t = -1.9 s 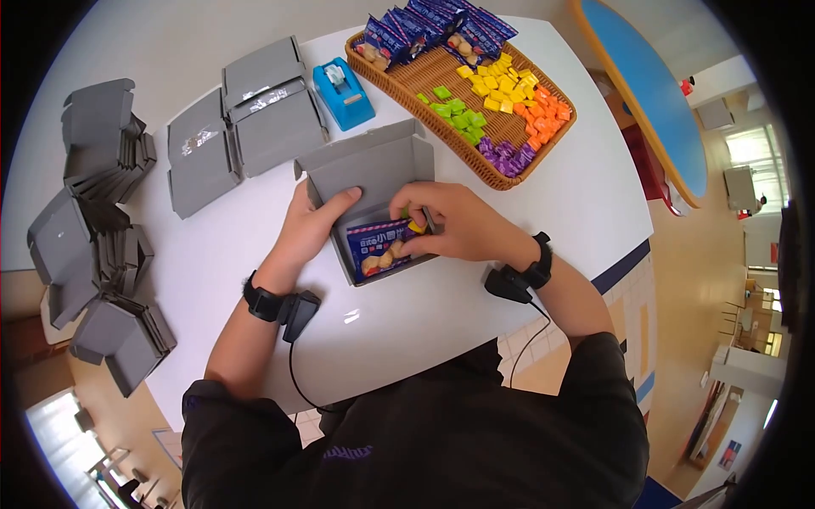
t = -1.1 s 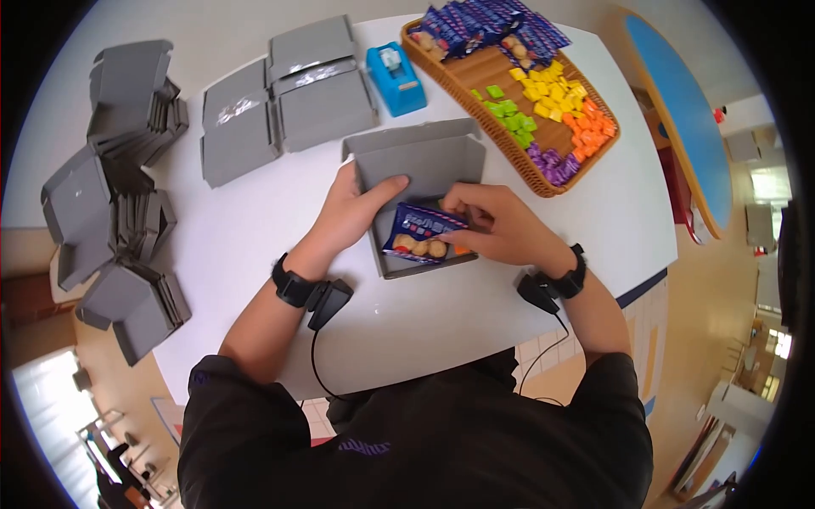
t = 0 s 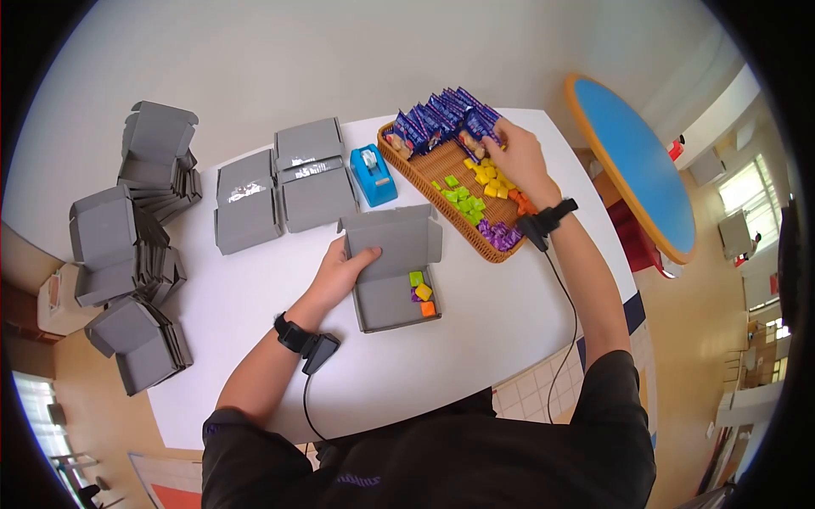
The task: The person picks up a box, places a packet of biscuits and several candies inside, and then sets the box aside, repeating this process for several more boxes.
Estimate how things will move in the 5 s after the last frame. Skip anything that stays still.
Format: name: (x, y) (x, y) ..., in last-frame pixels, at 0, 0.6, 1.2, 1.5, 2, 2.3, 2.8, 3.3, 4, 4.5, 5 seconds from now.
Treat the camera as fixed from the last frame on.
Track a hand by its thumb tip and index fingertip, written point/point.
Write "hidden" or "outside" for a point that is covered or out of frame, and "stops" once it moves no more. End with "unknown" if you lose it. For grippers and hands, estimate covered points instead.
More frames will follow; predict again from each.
yellow candy: (423, 291) (423, 291) (423, 291) (423, 291) (423, 291) (423, 291) (425, 294) (502, 194) hidden hidden hidden
purple candy: (415, 296) (415, 296) (415, 296) (415, 296) (415, 296) (415, 296) (415, 296) (415, 296) (415, 296) (423, 297) (492, 220)
left hand: (377, 248)/(383, 235) (377, 250)/(384, 237) (377, 250)/(384, 237) (378, 250)/(384, 237) (378, 251)/(385, 236) (379, 251)/(384, 238) (379, 250)/(382, 237) (378, 252)/(382, 238) (380, 251)/(386, 240) (389, 256)/(395, 249) (387, 253)/(393, 245)
right hand: (488, 140)/(498, 140) (478, 146)/(486, 139) (479, 145)/(499, 134) (471, 165)/(475, 156) (481, 177)/(477, 172) (483, 189)/(485, 185) (426, 301)/(425, 288) (499, 199)/(506, 194) (432, 288)/(433, 273) (427, 301)/(418, 292) (488, 221)/(487, 218)

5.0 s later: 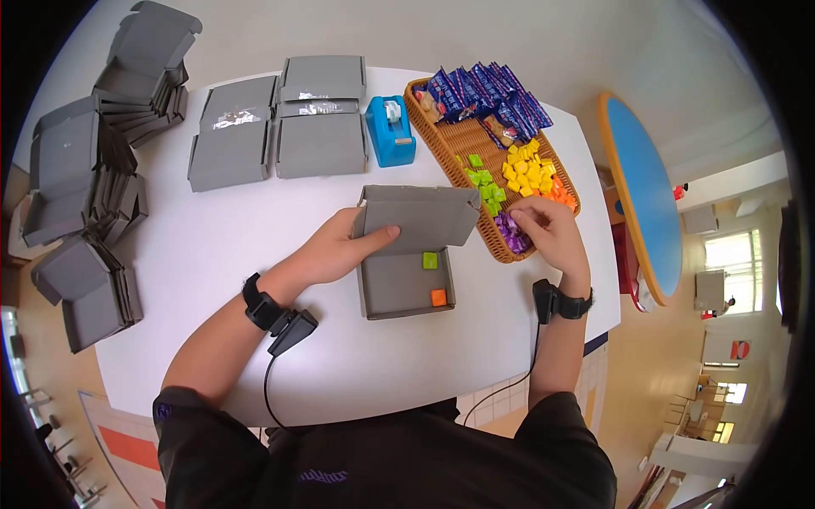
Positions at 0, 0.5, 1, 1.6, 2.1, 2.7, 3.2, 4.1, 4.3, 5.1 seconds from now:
gray cardboard box: (410, 251) (410, 250) (409, 250) (410, 250) (409, 249) (410, 250) (412, 251) (395, 222) (399, 223) (396, 230)
green candy: (430, 261) (430, 261) (430, 261) (429, 275) (497, 192) hidden hidden hidden hidden hidden
orange candy: (438, 298) (438, 298) (438, 298) (438, 298) (438, 298) (440, 294) (574, 217) hidden hidden hidden
left hand: (397, 228)/(401, 219) (397, 230)/(403, 218) (396, 232)/(403, 220) (396, 233)/(401, 222) (396, 231)/(402, 219) (396, 231)/(401, 219) (394, 233)/(399, 220) (376, 194)/(387, 181) (377, 196)/(388, 184) (375, 204)/(386, 181)
right hand: (511, 218)/(510, 214) (506, 227)/(506, 223) (451, 265)/(451, 256) (436, 288)/(433, 271) (502, 202)/(505, 189) (443, 304)/(439, 291) (544, 204)/(549, 195) (449, 243)/(436, 232) (451, 235)/(432, 224) (430, 262)/(425, 235)

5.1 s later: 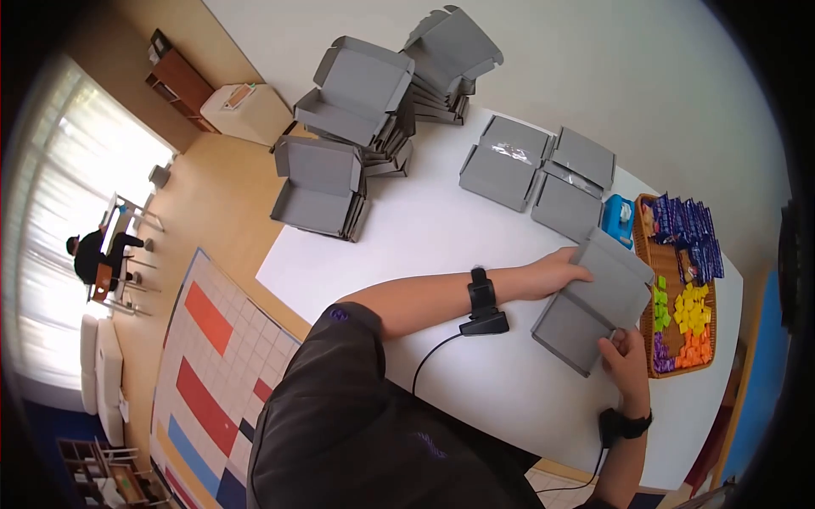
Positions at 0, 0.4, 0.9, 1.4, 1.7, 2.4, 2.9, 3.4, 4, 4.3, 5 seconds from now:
gray cardboard box: (592, 303) (591, 304) (593, 305) (593, 305) (594, 305) (593, 305) (594, 305) (594, 304) (603, 296) (603, 297) (282, 200)
left hand: (592, 275)/(602, 263) (588, 277)/(600, 268) (593, 265)/(597, 267) (596, 263)/(597, 263) (596, 252)/(597, 262) (597, 263)/(599, 267) (598, 263)/(599, 267) (597, 265)/(598, 268) (610, 297)/(616, 271) (570, 356)/(597, 347) (293, 260)/(308, 240)
right hand: (600, 340)/(606, 319) (599, 341)/(605, 318) (602, 340)/(605, 321) (600, 341)/(604, 322) (602, 340)/(605, 320) (601, 340)/(604, 321) (602, 340)/(604, 319) (604, 338)/(605, 318) (618, 326)/(613, 318) (607, 342)/(611, 321) (599, 350)/(602, 324)

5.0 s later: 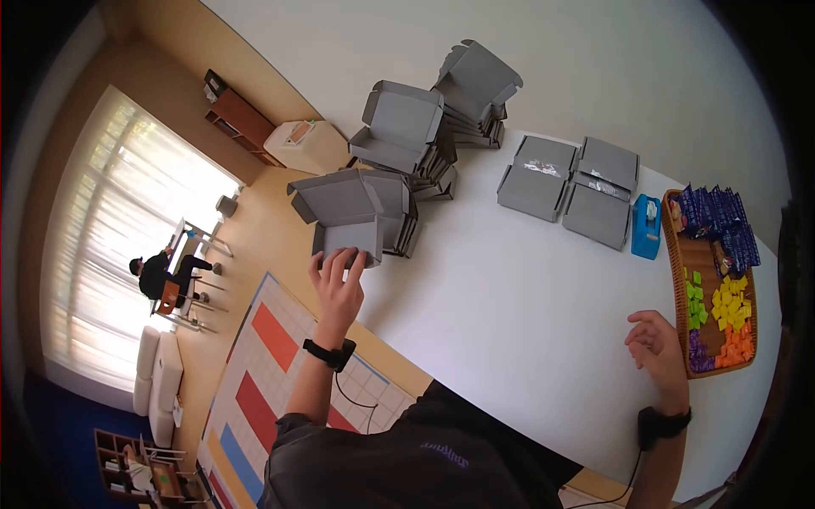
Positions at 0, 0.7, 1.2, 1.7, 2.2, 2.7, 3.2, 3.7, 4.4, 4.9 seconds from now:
gray cardboard box: (343, 221) (371, 205) stops
gray cardboard box: (609, 163) (609, 163) (609, 163) (607, 165) (627, 315) (623, 311) (619, 319) (619, 311) (621, 298) (620, 312)
left hand: (352, 270)/(364, 253) (377, 256)/(394, 233) (573, 226)/(587, 198) (602, 190)/(615, 149) (603, 334)/(644, 296) (604, 329)/(619, 294) (598, 331)/(615, 308) (617, 285)/(623, 279) (615, 273)/(621, 273) (615, 265)/(624, 277)
right hand: (630, 348)/(632, 321) (628, 350)/(629, 328) (631, 348)/(631, 329) (630, 348)/(631, 331) (656, 324)/(653, 309) (634, 351)/(646, 312) (620, 364)/(638, 312) (620, 365)/(647, 305) (624, 365)/(655, 330) (623, 360)/(628, 320)

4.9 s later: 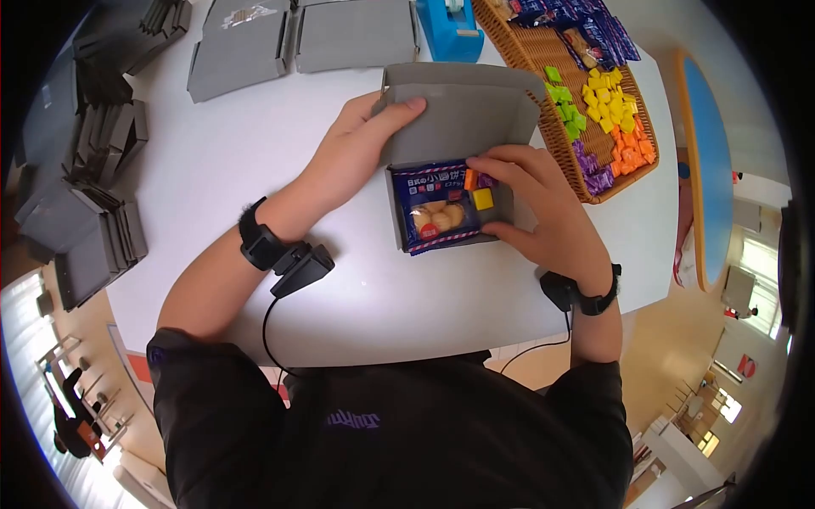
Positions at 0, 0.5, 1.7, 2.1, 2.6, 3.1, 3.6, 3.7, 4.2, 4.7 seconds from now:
blue biscuit packet: (437, 205) (437, 205) (464, 210) (590, 100) (594, 44) (585, 39) stops
green candy: (485, 181) (485, 181) (485, 181) (485, 181) (485, 181) (485, 181) (485, 181) (490, 180) (532, 159) (588, 118)
orange candy: (470, 178) (480, 214) hidden (500, 213) stops
left hand: (418, 95)/(440, 104) (425, 102)/(446, 109) (427, 103)/(441, 112) (424, 97)/(442, 108) (424, 100)/(447, 107) (425, 100)/(448, 109) (430, 109)/(449, 111) stops
right hand: (493, 224)/(479, 173) (492, 224)/(483, 203) (488, 226)/(490, 197) (596, 125)/(614, 108) (585, 51)/(605, 57) (590, 41)/(606, 48) (513, 198)/(518, 180) (499, 202)/(499, 183) (539, 170)/(540, 156) (579, 130)/(585, 117)

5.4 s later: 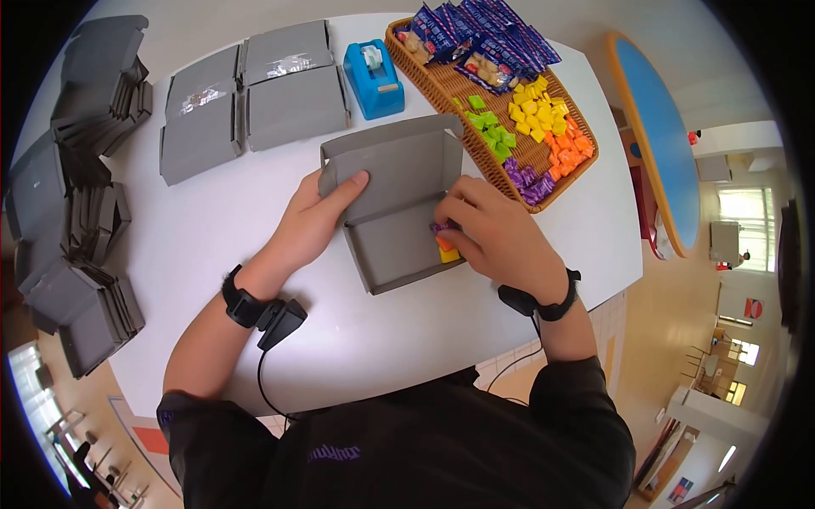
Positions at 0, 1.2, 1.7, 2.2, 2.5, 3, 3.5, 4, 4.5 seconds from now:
purple candy: (438, 228) (531, 182) hidden hidden hidden hidden hidden hidden hidden
orange candy: (444, 242) (444, 242) (444, 242) (449, 248) (498, 173) (580, 140) hidden hidden hidden
yellow candy: (448, 255) (448, 255) (448, 255) (448, 255) (448, 255) (448, 255) (448, 255) (434, 255) (476, 229)
left hand: (362, 171)/(376, 168) (360, 171)/(373, 165) (364, 172)/(378, 167) (363, 174)/(376, 172) (364, 174)/(377, 170) (364, 178)/(372, 166) (367, 177)/(379, 172) (371, 180)/(380, 179) (375, 185)/(382, 183)
right hand: (449, 233)/(449, 220) (537, 187)/(535, 177) (495, 206)/(499, 196) (455, 251)/(450, 241) (502, 180)/(498, 162) (589, 141)/(587, 131) (466, 252)/(461, 231) (443, 266)/(435, 253) (487, 236)/(479, 221)

